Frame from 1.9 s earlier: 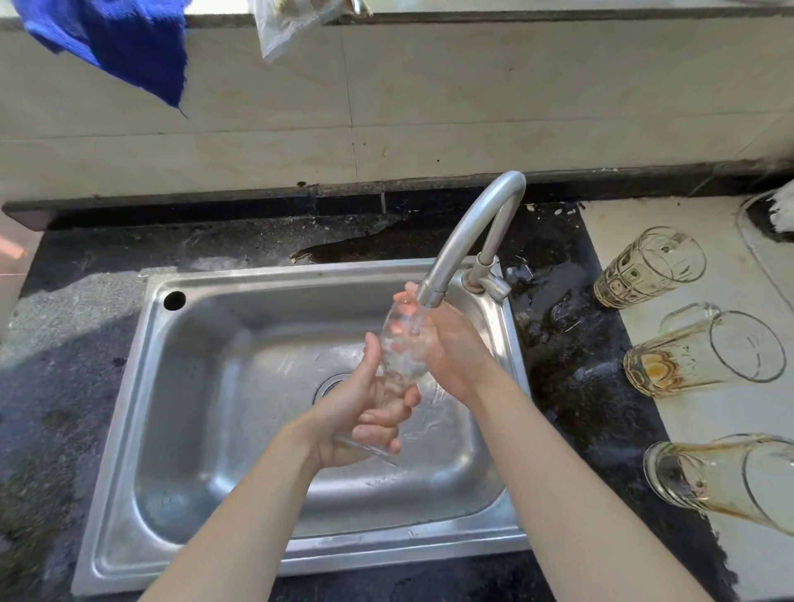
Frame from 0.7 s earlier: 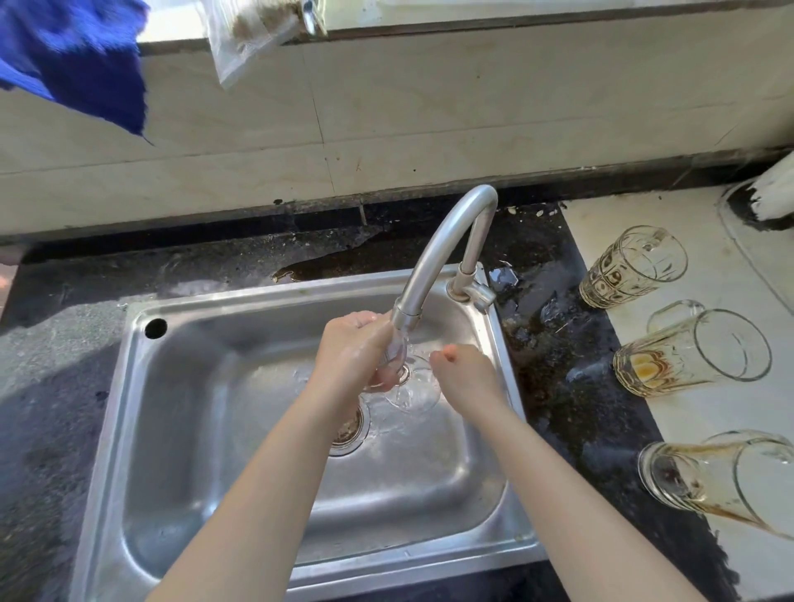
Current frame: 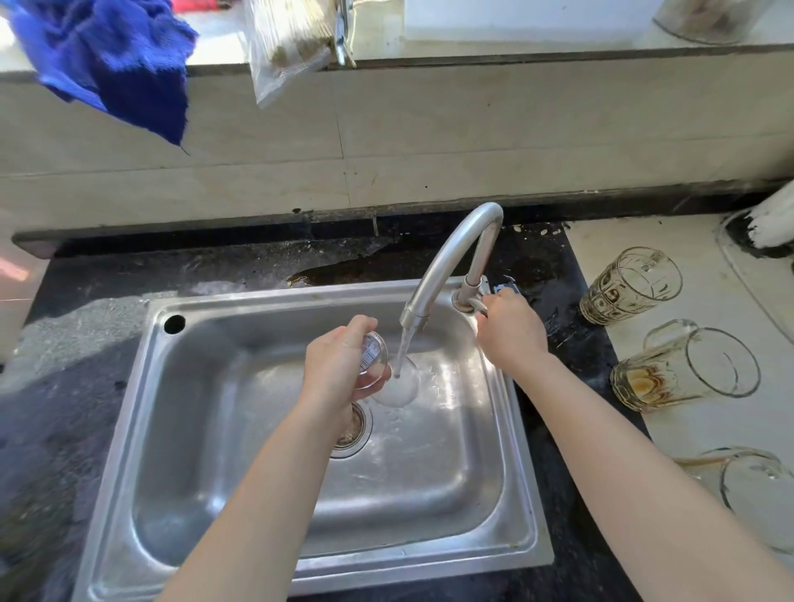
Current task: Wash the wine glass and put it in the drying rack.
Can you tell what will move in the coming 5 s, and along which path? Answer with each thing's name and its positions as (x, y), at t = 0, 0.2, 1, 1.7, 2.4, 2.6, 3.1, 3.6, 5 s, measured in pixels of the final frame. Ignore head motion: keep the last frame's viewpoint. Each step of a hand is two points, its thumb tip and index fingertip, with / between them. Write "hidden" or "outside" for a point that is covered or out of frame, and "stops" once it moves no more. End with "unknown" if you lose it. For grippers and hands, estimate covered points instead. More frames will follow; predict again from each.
clear wine glass: (385, 372) (388, 369) (405, 394) (406, 408) (470, 447) (602, 521) outside hidden hidden
left hand: (380, 320)/(374, 334) (379, 317)/(375, 332) (410, 339)/(420, 374) (423, 372)/(415, 381) (374, 425)/(393, 400) (488, 458)/(503, 436) outside unknown
right hand: (487, 310)/(485, 305) (487, 304)/(491, 314) (388, 428)/(392, 378) (389, 407)/(381, 384) (457, 455)/(447, 473) (568, 524)/(546, 527) unknown

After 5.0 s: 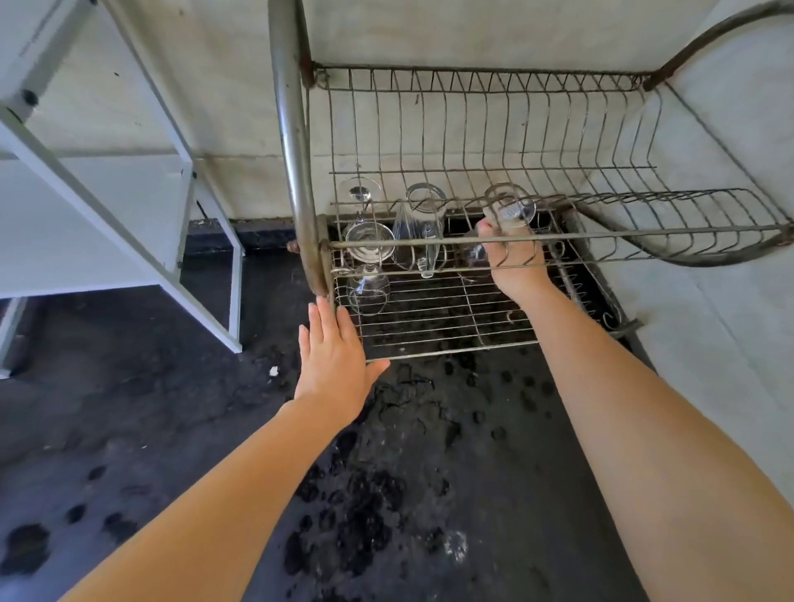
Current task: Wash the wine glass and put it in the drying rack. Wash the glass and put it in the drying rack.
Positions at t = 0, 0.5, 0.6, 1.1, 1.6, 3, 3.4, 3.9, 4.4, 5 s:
clear wine glass: (496, 226) (486, 226) (484, 226) (475, 227) (475, 227) hidden hidden hidden hidden hidden
left hand: (385, 351)/(336, 301) (376, 351)/(336, 303) (375, 350)/(334, 303) (376, 350)/(337, 306) (119, 501)/(131, 450) unknown

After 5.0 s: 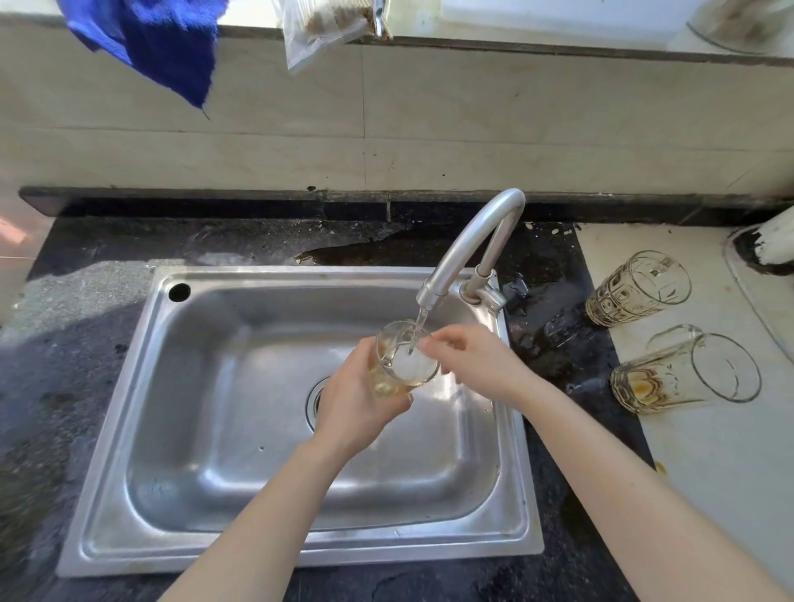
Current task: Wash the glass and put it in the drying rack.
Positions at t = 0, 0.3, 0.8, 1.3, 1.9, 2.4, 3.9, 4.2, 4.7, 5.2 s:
smooth clear glass mug: (403, 357) (405, 355) (401, 360) (404, 369) (387, 373) (388, 359) (419, 348) (401, 351) (398, 344) (395, 338)
left hand: (411, 396)/(394, 356) (418, 390)/(406, 333) (411, 410)/(398, 359) (376, 354)/(402, 361) (373, 356)/(381, 363) (371, 327)/(374, 334) (436, 308)/(441, 311) (402, 309)/(421, 327) (388, 313)/(422, 319) (388, 307)/(406, 297)
right hand: (418, 340)/(420, 353) (429, 334)/(443, 358) (426, 339)/(428, 350) (439, 356)/(438, 358) (426, 372)/(419, 372) (445, 318)/(430, 336) (423, 350)/(433, 352) (435, 317)/(433, 327) (393, 299)/(428, 285) (397, 288)/(437, 280)

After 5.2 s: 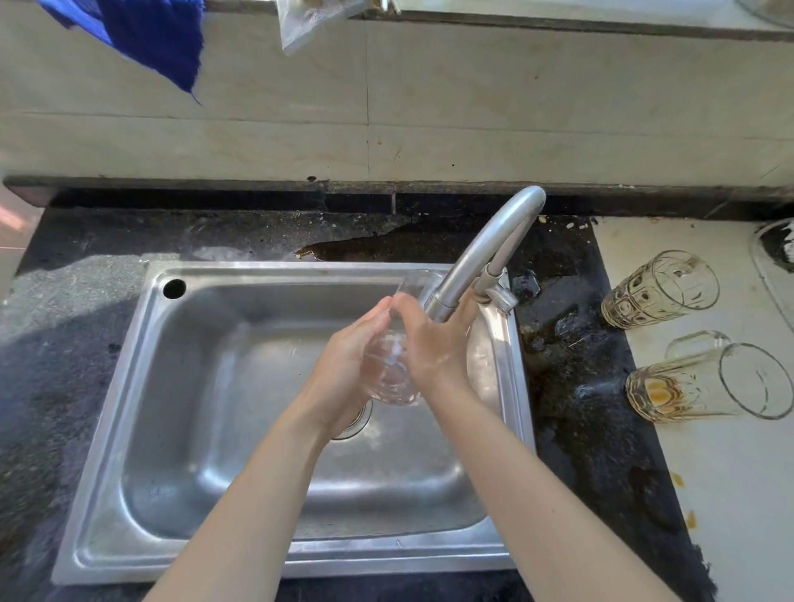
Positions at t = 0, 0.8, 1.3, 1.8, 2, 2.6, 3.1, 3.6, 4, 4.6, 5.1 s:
smooth clear glass mug: (399, 344) (397, 362) (385, 323) (400, 342) (403, 344) (405, 364) (400, 357) (404, 342) (397, 357) (408, 420) (406, 439)
left hand: (392, 312)/(412, 299) (405, 338)/(410, 357) (383, 310)/(391, 328) (417, 381)/(414, 317) (404, 397)/(403, 331) (409, 417)/(396, 358) (418, 349)/(425, 355) (393, 321)/(436, 330) (383, 338)/(445, 348) (436, 401)/(428, 418) (419, 402)/(414, 424)
right hand: (403, 291)/(445, 281) (419, 294)/(421, 319) (422, 296)/(426, 290) (441, 294)/(425, 308) (424, 313)/(409, 320) (427, 334)/(411, 334) (500, 309)/(508, 292) (498, 297)/(507, 302) (504, 291)/(511, 309) (465, 396)/(430, 375) (447, 455)/(487, 469)

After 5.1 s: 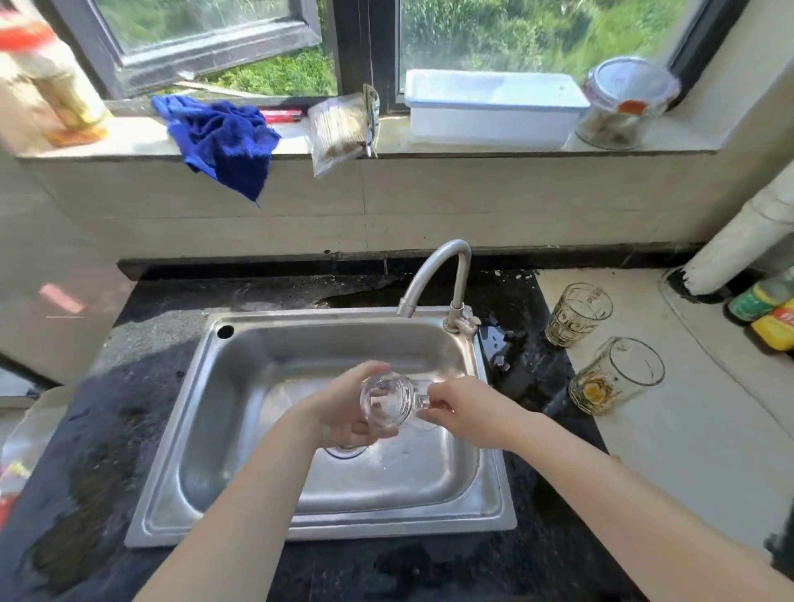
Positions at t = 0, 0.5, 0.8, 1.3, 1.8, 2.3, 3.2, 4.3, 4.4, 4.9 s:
smooth clear glass mug: (390, 401) (385, 394) (378, 405) (362, 419) (581, 595) hidden hidden hidden hidden hidden
left hand: (396, 372)/(397, 398) (378, 356)/(387, 354) (370, 367)/(388, 356) (357, 381)/(374, 379) (599, 535)/(610, 514) unknown
right hand: (417, 409)/(444, 417) (408, 402)/(428, 426) (402, 414)/(419, 440) (388, 426)/(410, 461) outside unknown

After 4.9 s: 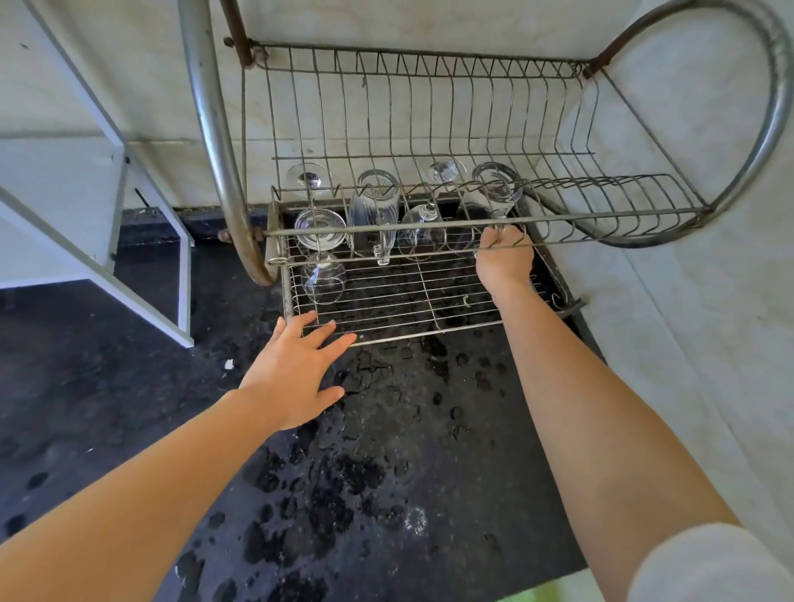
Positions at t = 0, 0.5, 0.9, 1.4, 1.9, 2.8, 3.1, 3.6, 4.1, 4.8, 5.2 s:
smooth clear glass mug: (486, 205) (481, 225) (481, 225) hidden hidden hidden hidden hidden hidden hidden hidden
left hand: (351, 382)/(356, 321) (338, 370)/(347, 316) (103, 528)/(103, 461) outside unknown
right hand: (497, 233)/(494, 240) (460, 282)/(468, 271) (202, 474)/(207, 450) outside unknown

